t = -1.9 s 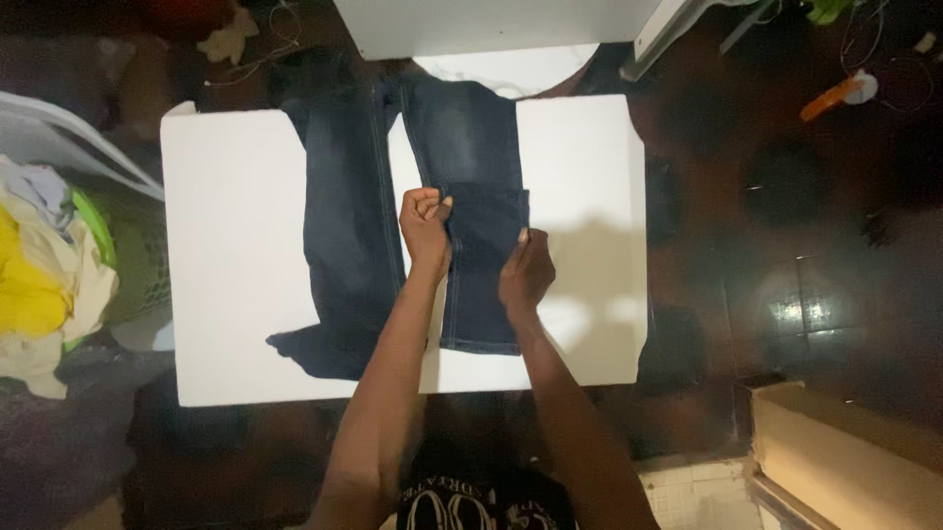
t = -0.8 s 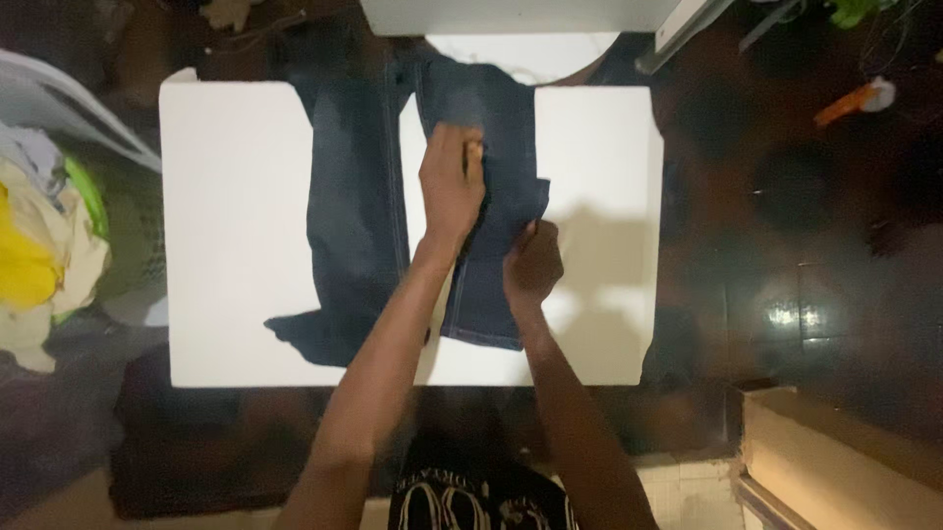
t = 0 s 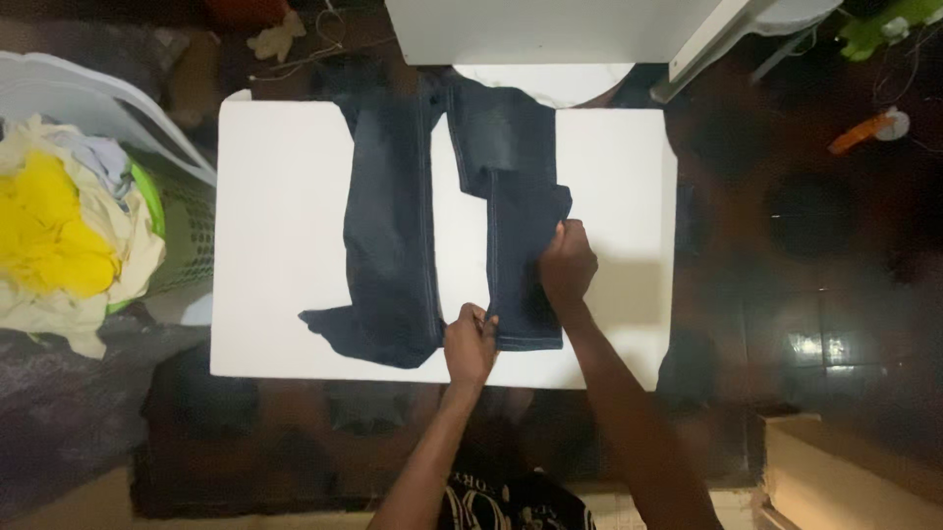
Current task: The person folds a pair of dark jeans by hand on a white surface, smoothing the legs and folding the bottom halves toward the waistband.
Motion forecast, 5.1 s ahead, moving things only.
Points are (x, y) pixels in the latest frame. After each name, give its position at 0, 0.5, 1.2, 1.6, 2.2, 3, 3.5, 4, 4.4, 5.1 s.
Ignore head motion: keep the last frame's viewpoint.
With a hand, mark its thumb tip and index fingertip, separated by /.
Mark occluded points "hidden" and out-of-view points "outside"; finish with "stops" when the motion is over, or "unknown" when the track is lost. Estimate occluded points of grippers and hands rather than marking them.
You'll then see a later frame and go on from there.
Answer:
dark blue jeans: (415, 197) (419, 192) (413, 191) (412, 181) (410, 180) (434, 181) (423, 183) (421, 181) (418, 185) (415, 187)
left hand: (492, 312)/(485, 321) (481, 327)/(479, 322) (532, 249)/(534, 209) (535, 207)/(530, 162) (555, 207)/(564, 167) (517, 281)/(501, 251) (524, 330)/(517, 294) (516, 344)/(543, 320) (542, 361)/(550, 349) (585, 377)/(564, 332)
right hand: (561, 224)/(562, 226) (524, 260)/(538, 227) (537, 253)/(556, 229) (539, 253)/(557, 226) (532, 256)/(557, 222) (541, 256)/(568, 221) (535, 251)/(560, 218) (507, 247)/(502, 213) (499, 241)/(499, 205) (499, 249)/(498, 212)

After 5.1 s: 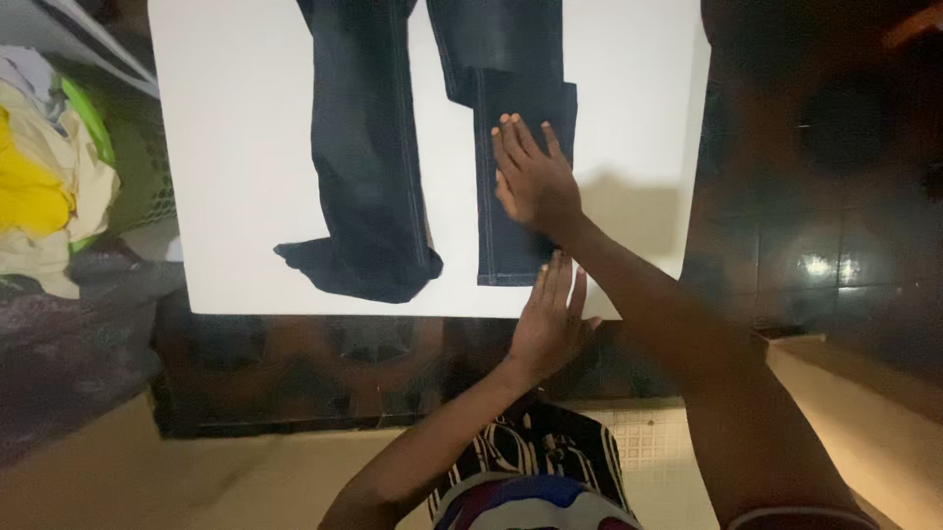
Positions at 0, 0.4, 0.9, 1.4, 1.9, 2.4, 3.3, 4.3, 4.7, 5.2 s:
left hand: (597, 319)/(575, 270) (511, 214)/(500, 183) (527, 252)/(487, 212) (533, 266)/(493, 229) (536, 269)/(495, 229) (538, 273)/(498, 234) (497, 332)/(478, 351) (485, 355)/(475, 367) (482, 376)/(470, 374) (490, 370)/(477, 362)
right hand: (501, 177)/(499, 132) (496, 170)/(497, 130) (505, 164)/(495, 121) (471, 191)/(474, 136) (474, 130)/(488, 74) (467, 115)/(481, 57) (485, 143)/(502, 97) (464, 79)/(482, 24) (465, 154)/(481, 106) outside

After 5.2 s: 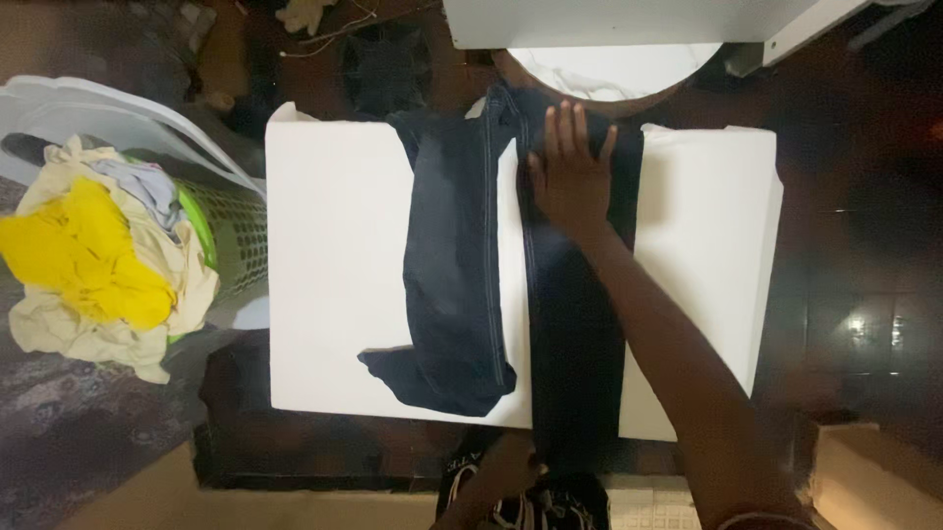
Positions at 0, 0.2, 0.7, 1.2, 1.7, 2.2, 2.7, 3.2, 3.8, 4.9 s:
dark blue jeans: (483, 236) (475, 244) (474, 254) (467, 248) (507, 253) stops
left hand: (544, 471)/(528, 458) (543, 478)/(522, 476) (398, 245)/(394, 244) (444, 231)/(450, 240) (425, 246)/(424, 247) (439, 236)/(447, 251) (439, 213)/(431, 225) (356, 160)/(371, 165) (427, 164)/(407, 142) (406, 158)/(406, 154)
right hand: (531, 154)/(550, 114) (524, 133)/(540, 103) (513, 262)/(529, 226) (486, 226)/(496, 229) (534, 237)/(539, 248) (524, 252)/(523, 259) (516, 251)/(524, 263) (522, 250)/(526, 253) (529, 251)/(535, 254) (524, 247)/(524, 256)

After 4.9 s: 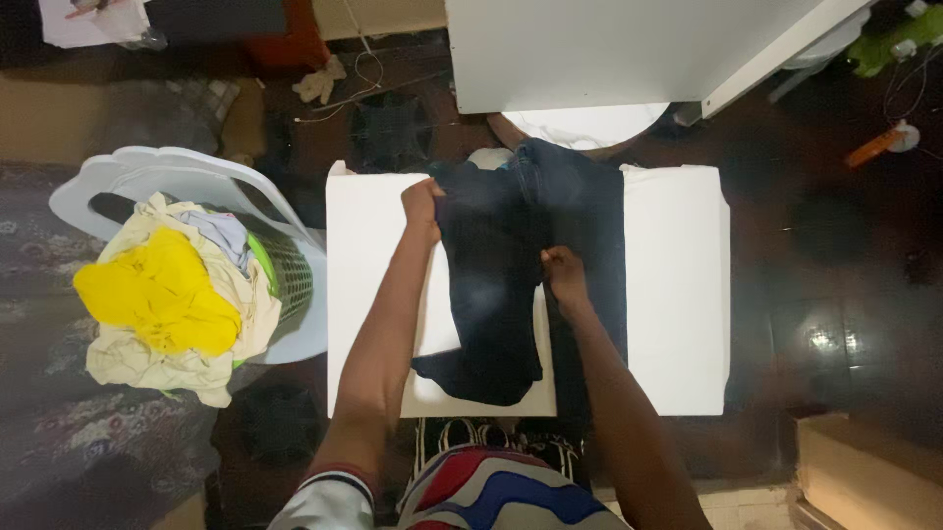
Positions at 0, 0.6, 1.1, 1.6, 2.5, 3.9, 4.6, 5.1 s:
dark blue jeans: (525, 262) (525, 258) (523, 251) (523, 253) (527, 275) (531, 307) (528, 296) (520, 292)
left hand: (439, 182)/(438, 178) (445, 131)/(439, 135) (465, 277)/(450, 277) (466, 298)/(463, 307) (500, 357)/(498, 336) (499, 345)/(504, 351) (466, 329)/(467, 340) (441, 303)/(444, 309)
right hand: (542, 252)/(542, 260) (544, 253)/(541, 260) (530, 264)/(542, 256) (540, 268)/(537, 277) (522, 353)/(515, 346) (546, 320)/(530, 323) (553, 321)/(549, 319) (520, 350)/(519, 338)

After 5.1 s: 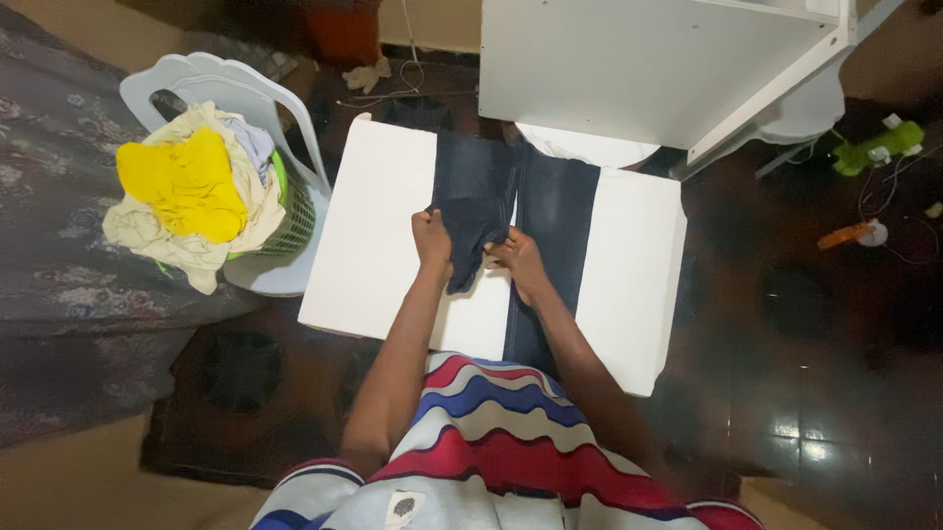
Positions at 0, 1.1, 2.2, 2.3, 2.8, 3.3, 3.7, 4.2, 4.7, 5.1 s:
left hand: (434, 211)/(435, 219) (472, 258)/(466, 237) (479, 244)/(478, 235) (476, 240)/(476, 234) (483, 248)/(480, 235) (461, 231)/(461, 221) (467, 231)/(463, 223) (457, 234)/(462, 236) (464, 268)/(465, 274) (464, 273)/(467, 266)
right hand: (491, 243)/(492, 237) (521, 237)/(527, 239) (478, 257)/(494, 251) (480, 262)/(493, 253) (490, 247)/(502, 248) (521, 244)/(529, 248) (505, 255)/(516, 237) (525, 243)/(531, 228) (494, 273)/(497, 263) (510, 245)/(519, 259)

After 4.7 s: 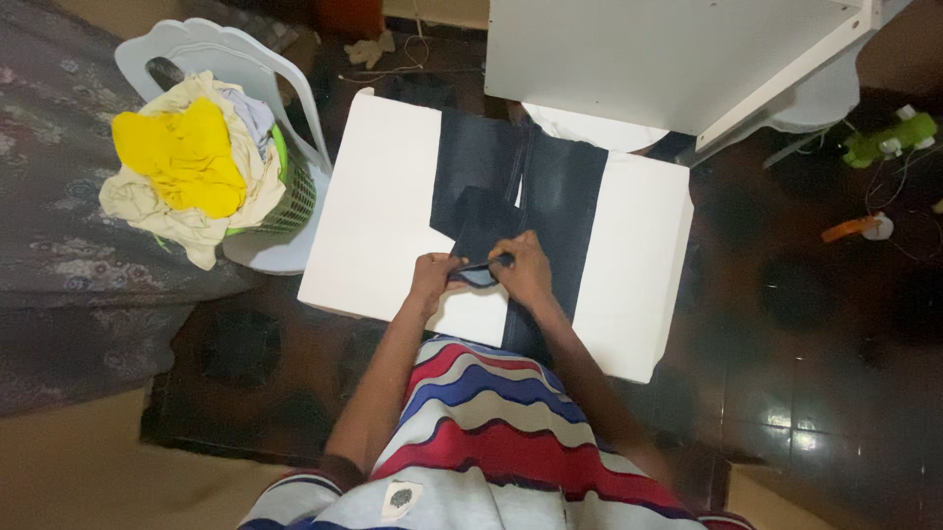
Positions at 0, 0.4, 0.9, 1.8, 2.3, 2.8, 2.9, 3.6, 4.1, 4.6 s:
dark blue jeans: (502, 196) (500, 198) (500, 198) (495, 210) (496, 209) (493, 215) (489, 215) (492, 213) (507, 219) (490, 220)
left hand: (460, 259)/(461, 265) (461, 265)/(464, 258) (469, 237)/(475, 247) (462, 251)/(471, 257) (446, 230)/(458, 225) (442, 232)/(437, 232) (439, 221)/(438, 221) (451, 255)/(443, 241) (459, 294)/(458, 279) (447, 293)/(445, 284)
right hand: (491, 266)/(494, 256) (508, 237)/(517, 251) (508, 253)/(510, 247) (500, 240)/(493, 226) (497, 241)/(483, 244) (501, 221)/(499, 212) (498, 223)/(502, 209) (490, 240)/(490, 233) (479, 282)/(487, 268) (465, 283)/(473, 276)

